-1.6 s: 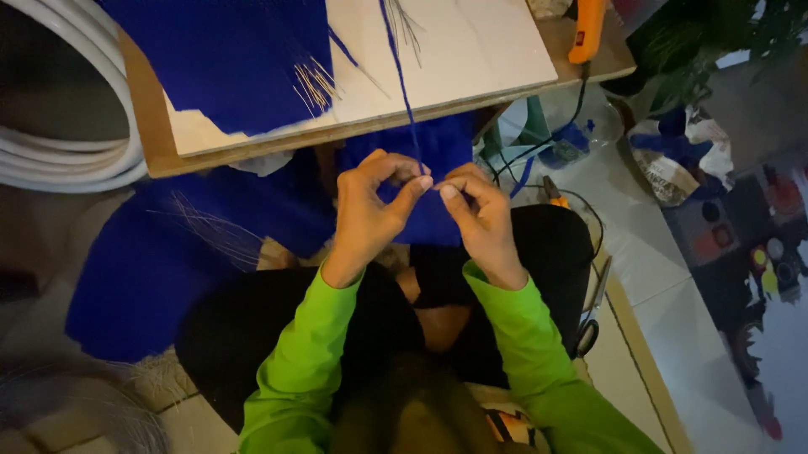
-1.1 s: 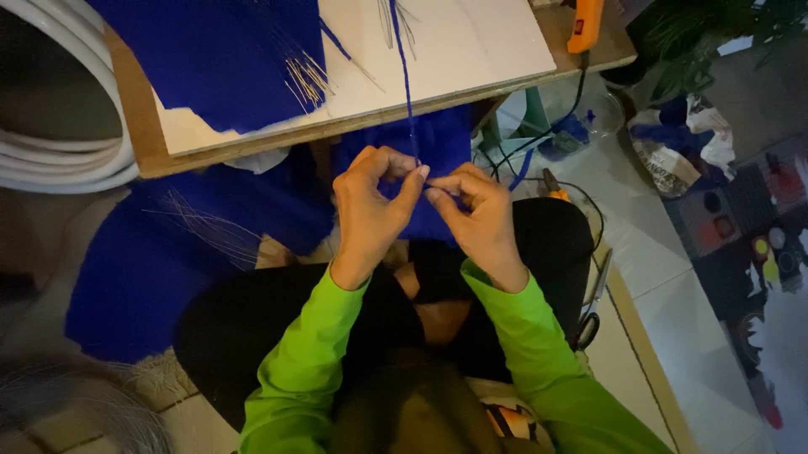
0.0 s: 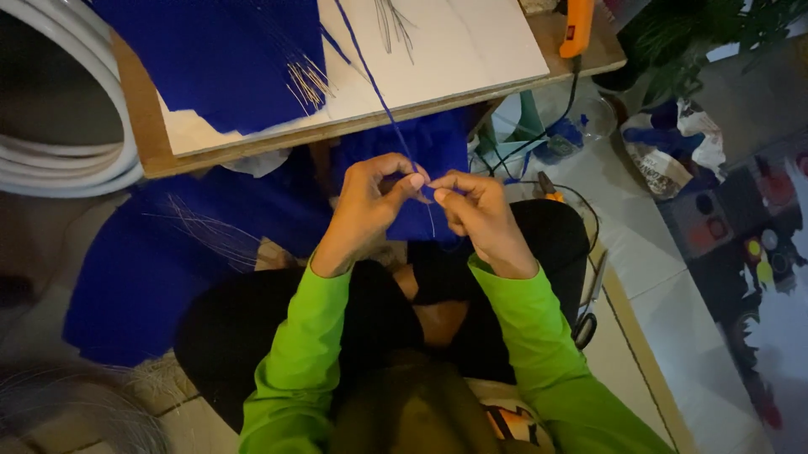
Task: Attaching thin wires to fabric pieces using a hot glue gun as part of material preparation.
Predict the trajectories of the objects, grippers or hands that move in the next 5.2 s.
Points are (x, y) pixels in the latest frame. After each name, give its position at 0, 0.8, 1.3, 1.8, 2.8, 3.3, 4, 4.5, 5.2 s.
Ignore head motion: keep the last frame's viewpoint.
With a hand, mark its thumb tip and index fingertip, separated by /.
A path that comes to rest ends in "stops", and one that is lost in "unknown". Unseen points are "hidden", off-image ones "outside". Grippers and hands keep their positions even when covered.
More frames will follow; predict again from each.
blue fabric-wrapped wire: (383, 101) (414, 101) (425, 101) (434, 96) (392, 107) (414, 112) (418, 109) (404, 94) (387, 77)
large black-handled scissors: (588, 300) (588, 300) (588, 300) (582, 296) (493, 315) (478, 275) (481, 273) (617, 276) (598, 300)
narrow blue fabric strip: hidden hidden hidden hidden hidden (459, 218) (457, 228) (414, 284) (414, 284)
left hand: (423, 176)/(423, 182) (431, 184)/(433, 175) (434, 189)/(441, 188) (457, 198)/(456, 197) (441, 191)/(437, 182) (459, 209)/(452, 196) (466, 218)/(459, 207) (467, 201)/(459, 193) (459, 202)/(455, 194)
right hand: (439, 195)/(431, 190) (430, 196)/(431, 197) (640, 215)/(637, 194) (578, 311)/(587, 307) (511, 380)/(487, 308) (480, 344)/(476, 275) (472, 333)/(480, 274) (583, 304)/(619, 286) (520, 230)/(514, 215)

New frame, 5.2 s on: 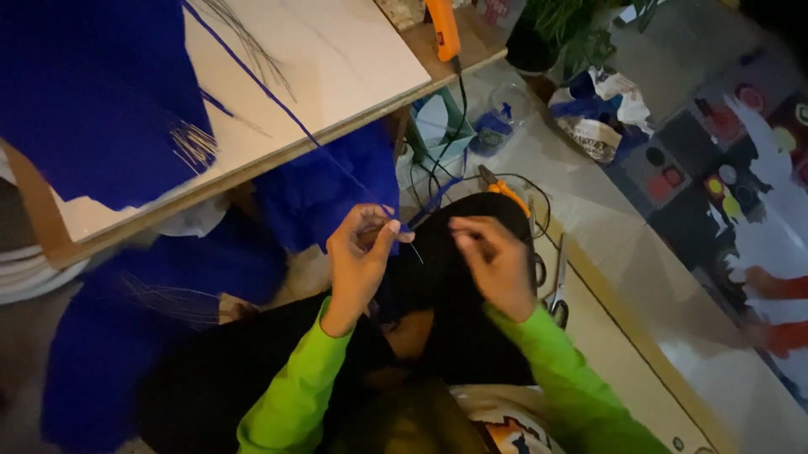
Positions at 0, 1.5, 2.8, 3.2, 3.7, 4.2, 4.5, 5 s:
blue fabric-wrapped wire: (297, 124) (267, 155) (276, 147) (243, 160) (149, 179) (89, 223) (106, 242) (107, 250)
orange hot glue gun: (442, 23) (442, 23) (442, 23) (442, 23) outside (400, 189) (359, 229) (364, 231)
left hand: (396, 224)/(391, 217) (376, 215)/(366, 212) (362, 213)/(361, 219) (345, 202)/(343, 211) (289, 192)/(287, 198) (278, 195)/(277, 192) (284, 196)/(282, 196) (293, 200)/(291, 200)
right hand: (462, 237)/(453, 224) (381, 222)/(386, 218) (381, 223)/(383, 225) (375, 198)/(375, 194) (442, 12)/(452, 12) (438, 213)/(431, 166) (398, 244)/(395, 234) (397, 246)/(404, 233)

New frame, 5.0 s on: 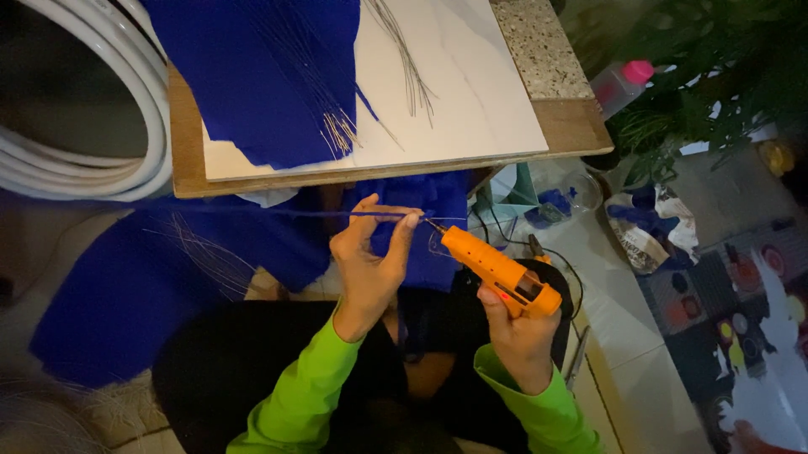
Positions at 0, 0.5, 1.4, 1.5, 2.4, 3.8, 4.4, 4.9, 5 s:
blue fabric-wrapped wire: (240, 209) (242, 216) (247, 218) (247, 218) (252, 206) (269, 167) (279, 171) (279, 183) (278, 184)
orange hot glue gun: (504, 276) (502, 275) (508, 276) (510, 276) (522, 276) (592, 72) stops
left hand: (416, 218)/(413, 218) (414, 218)/(413, 223) (418, 220)/(418, 217) (420, 220)/(417, 217) (412, 216)/(410, 213) (418, 216)/(414, 224) (429, 223)/(424, 231) stops
right hand: (481, 289)/(492, 279) (481, 291)/(495, 281) (487, 290)/(500, 283) (488, 291)/(500, 286) (507, 294)/(502, 271) (499, 187)/(487, 173) (451, 227)/(446, 234) (456, 233)/(445, 233) (460, 232)/(439, 226)

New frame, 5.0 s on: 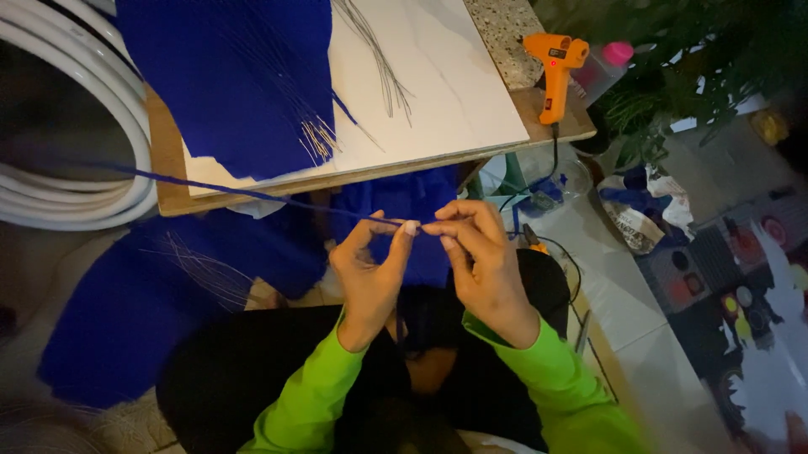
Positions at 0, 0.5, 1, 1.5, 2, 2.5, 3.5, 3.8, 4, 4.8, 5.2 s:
blue fabric-wrapped wire: (259, 195) (258, 194) (266, 215) (273, 228) (256, 249) (281, 236) (250, 222) (280, 211) (283, 209) (272, 195) (278, 195)
left hand: (416, 221)/(409, 233) (404, 213)/(399, 227) (382, 203)/(378, 227) (386, 208)/(381, 228) (414, 224)/(406, 231) (410, 228)/(402, 237) (412, 220)/(404, 236) (400, 215)/(396, 231) (402, 215)/(396, 233) (402, 217)/(391, 227) (414, 224)/(401, 234)
right hand: (444, 230)/(422, 226) (451, 238)/(410, 216) (451, 218)/(405, 206) (455, 224)/(423, 209) (436, 214)/(426, 212) (416, 220)/(432, 222) (417, 221)/(419, 223) (415, 221)/(418, 225) (412, 222)/(419, 227) (478, 241)/(478, 258) (454, 245)/(460, 236)

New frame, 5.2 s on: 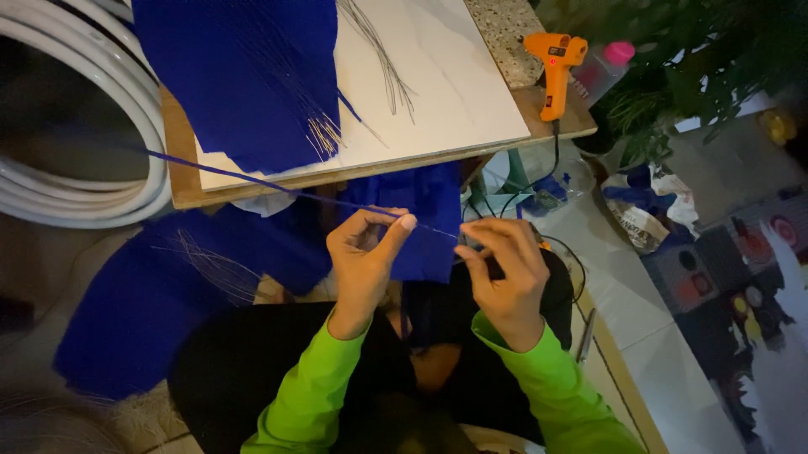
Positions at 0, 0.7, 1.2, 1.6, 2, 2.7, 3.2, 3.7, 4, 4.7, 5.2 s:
blue fabric-wrapped wire: (284, 189) (349, 166) (372, 148) (360, 143) (353, 148) (349, 144) (307, 69) (278, 36) (292, 57) hidden hidden
left hand: (416, 217)/(403, 227) (428, 223)/(423, 237) (433, 219)/(427, 229) (404, 214)/(406, 217) (393, 211)/(393, 197) (273, 333)/(262, 321) (352, 404)/(352, 385) (308, 375)/(306, 361) (301, 367)/(294, 350) (317, 267)/(317, 257) (367, 293)/(360, 306)
right hand: (455, 237)/(461, 227) (445, 249)/(440, 252) (445, 255)/(441, 256) (440, 290)/(435, 290) (441, 295)/(436, 296) (440, 282)/(435, 272) (371, 137)/(363, 129) (338, 115)/(339, 105) (427, 168)/(439, 136) (468, 241)/(465, 240) (412, 302)/(416, 296)

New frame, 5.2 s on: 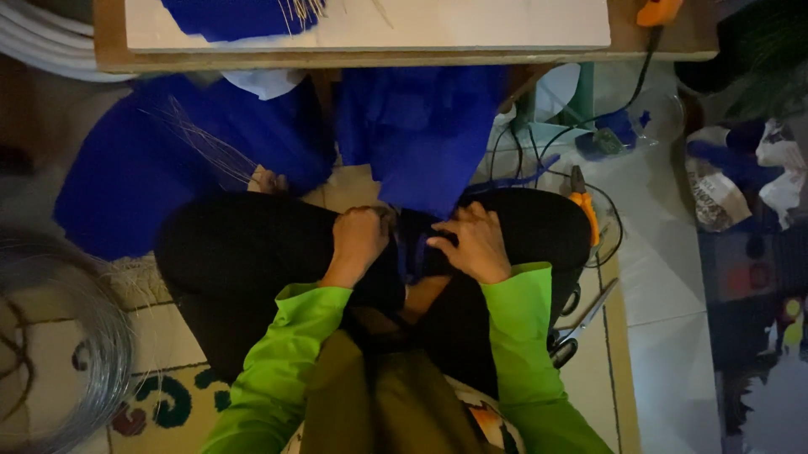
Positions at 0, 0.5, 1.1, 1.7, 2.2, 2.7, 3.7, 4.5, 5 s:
narrow blue fabric strip: (409, 259) (439, 221) (589, 200) (617, 190) (609, 182) (609, 178) (524, 182) (512, 187) (509, 175)
thin bare wire: hidden hidden hidden hidden outside outside (524, 78) (514, 44) (518, 36)
left hand: (384, 216)/(374, 229) (394, 209)/(401, 206) outside outside outside outside (546, 67)/(545, 16) (524, 19)/outside (522, 16)/outside
right hand: (430, 238)/(436, 232) (436, 225)/(449, 221) (602, 192)/(613, 197) (636, 175)/(675, 177) (621, 170)/(651, 170) (646, 168)/(634, 164) (518, 165)/(507, 181) (498, 167)/(497, 178) (498, 158)/(493, 168)

